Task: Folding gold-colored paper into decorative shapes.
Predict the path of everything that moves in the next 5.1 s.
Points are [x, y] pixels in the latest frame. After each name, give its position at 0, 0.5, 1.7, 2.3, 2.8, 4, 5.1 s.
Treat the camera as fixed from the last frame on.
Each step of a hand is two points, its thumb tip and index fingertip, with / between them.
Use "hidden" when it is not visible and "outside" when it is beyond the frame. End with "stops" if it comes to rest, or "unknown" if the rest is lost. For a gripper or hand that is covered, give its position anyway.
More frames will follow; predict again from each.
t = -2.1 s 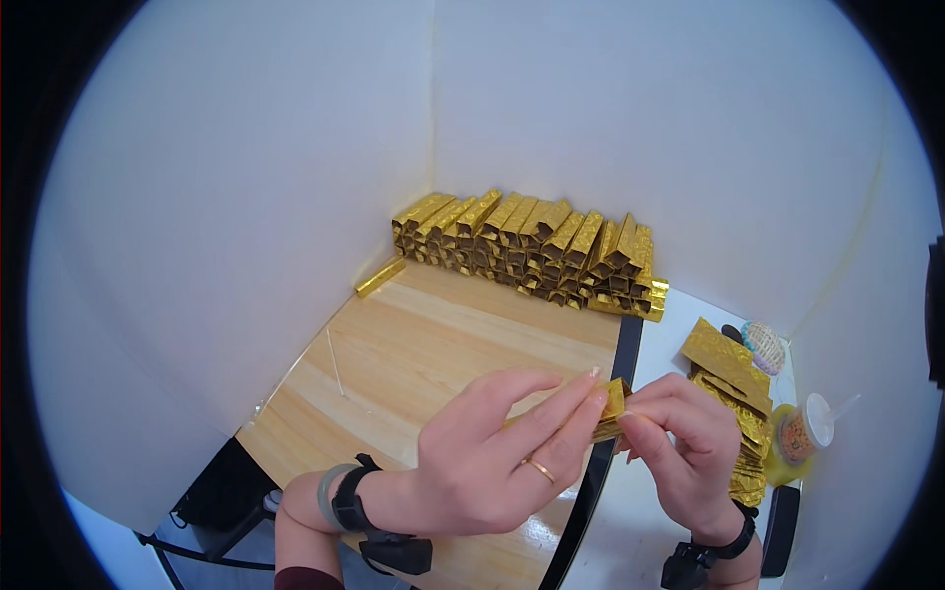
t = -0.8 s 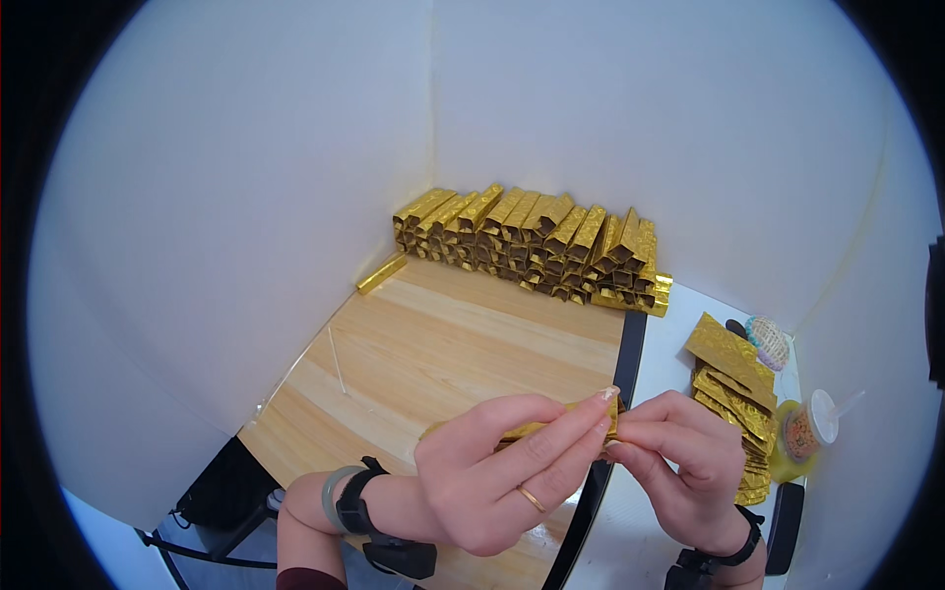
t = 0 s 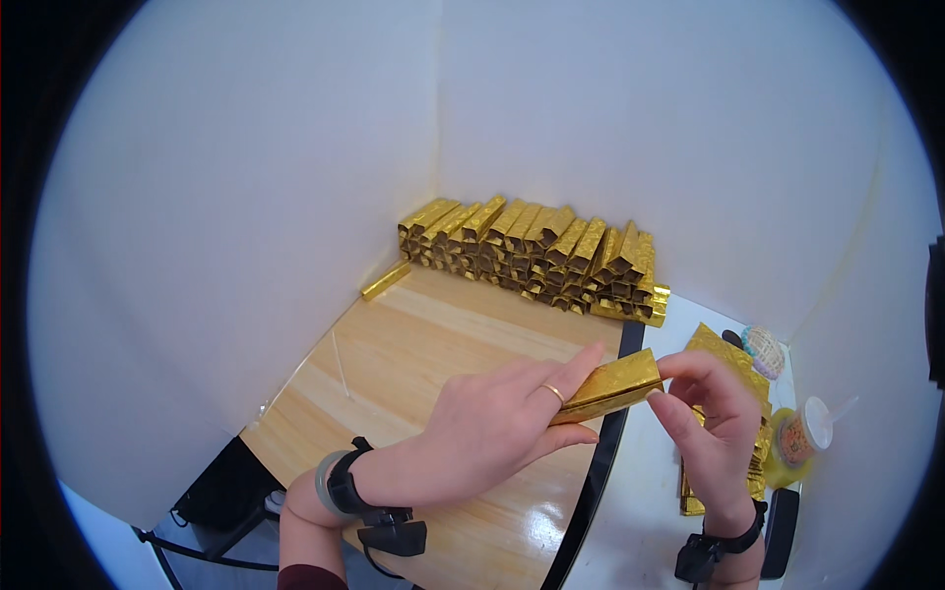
folded gold paper tube: [583, 395] [604, 368] [620, 344] [623, 350] [613, 357] [601, 354] [592, 367]
left hand: [585, 443]/[599, 337] [572, 408]/[598, 319] [539, 360]/[548, 318] [539, 363]/[555, 327] [538, 361]/[555, 339] [533, 358]/[547, 338] [528, 346]/[533, 334]
right hand: [642, 400]/[648, 382] [693, 373]/[702, 353] [697, 361]/[700, 338] [693, 368]/[700, 339] [688, 360]/[691, 340] [660, 369]/[664, 357] [668, 367]/[674, 357]

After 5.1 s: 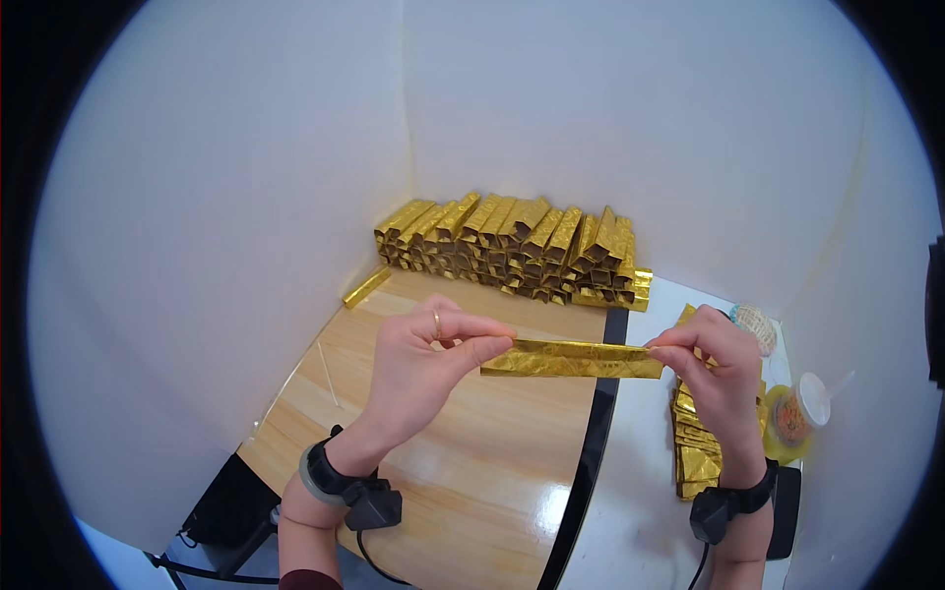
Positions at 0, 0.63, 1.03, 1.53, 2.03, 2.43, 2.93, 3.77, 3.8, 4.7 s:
folded gold paper tube: [570, 360] [562, 391] [549, 420] [552, 429] [564, 453] [540, 467] [548, 436] [531, 437] [534, 435] [571, 420]
left hand: [503, 343]/[507, 331] [559, 405]/[578, 338] [574, 445]/[568, 391] [576, 450]/[571, 407] [565, 493]/[581, 443] [533, 525]/[585, 493] [539, 472]/[545, 413] [534, 456]/[564, 453] [533, 454]/[562, 451] [558, 465]/[568, 372]
right hand: [650, 355]/[655, 344] [623, 375]/[635, 373] [612, 458]/[625, 411] [601, 459]/[614, 420] [627, 486]/[637, 443] [609, 474]/[608, 438] [612, 443]/[632, 424] [592, 461]/[601, 453] [594, 459]/[604, 450] [617, 432]/[636, 412]

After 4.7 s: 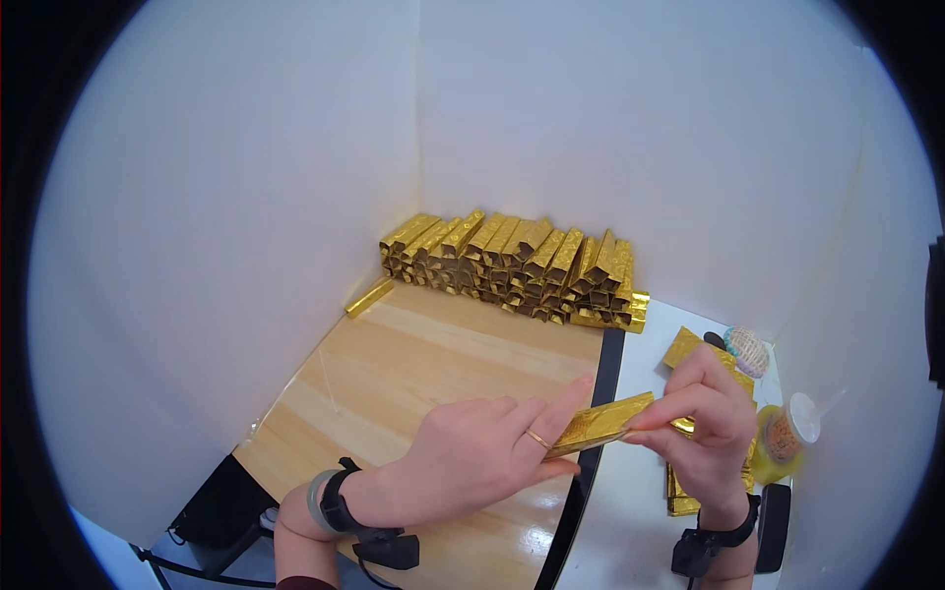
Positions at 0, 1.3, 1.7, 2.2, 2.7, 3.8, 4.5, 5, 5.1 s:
folded gold paper tube: [573, 432] [620, 333] [589, 224] [571, 242] stops
gold paper sheet with tan back: [697, 353] [697, 353] [697, 353] [697, 353] [697, 353] [612, 407] [510, 434] [509, 420] [509, 421]
left hand: [557, 477]/[570, 387] [521, 341]/[515, 310] [413, 269]/[413, 232] [75, 369]/[134, 386] [100, 494]/outside [570, 381]/[566, 302] [506, 504]/[506, 481] [490, 486]/[489, 477] [492, 486]/[489, 477]
right hand: [615, 444]/[635, 426] [656, 334]/[666, 326] [597, 256]/[596, 245] [625, 297]/[623, 272] unknown

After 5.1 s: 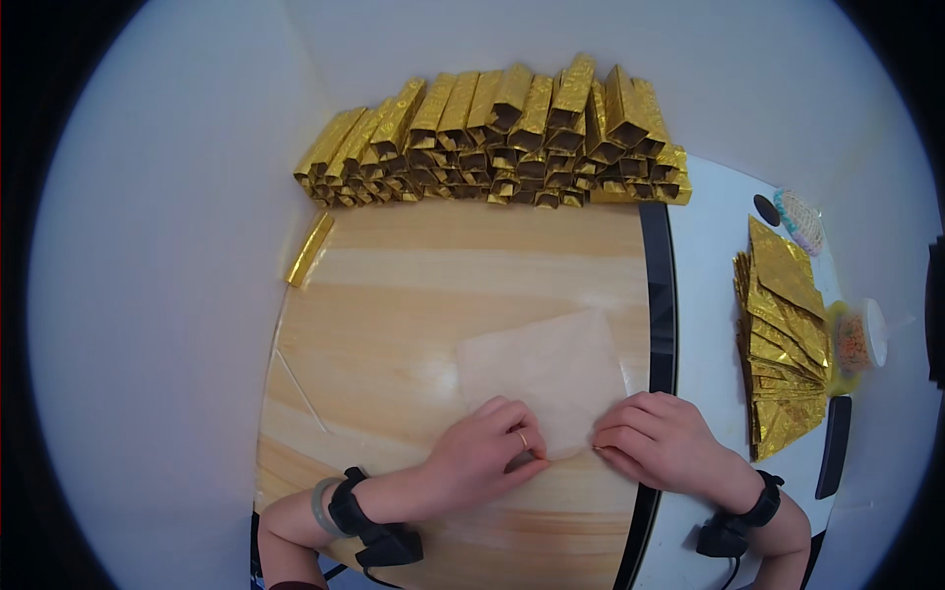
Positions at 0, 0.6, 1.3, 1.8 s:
left hand: [539, 463]/[533, 455] [533, 473]/[530, 460] [535, 479]/[534, 467] [511, 480]/[559, 454]
right hand: [604, 453]/[601, 439] [613, 442]/[623, 424] [621, 420]/[632, 407] [621, 400]/[629, 384]

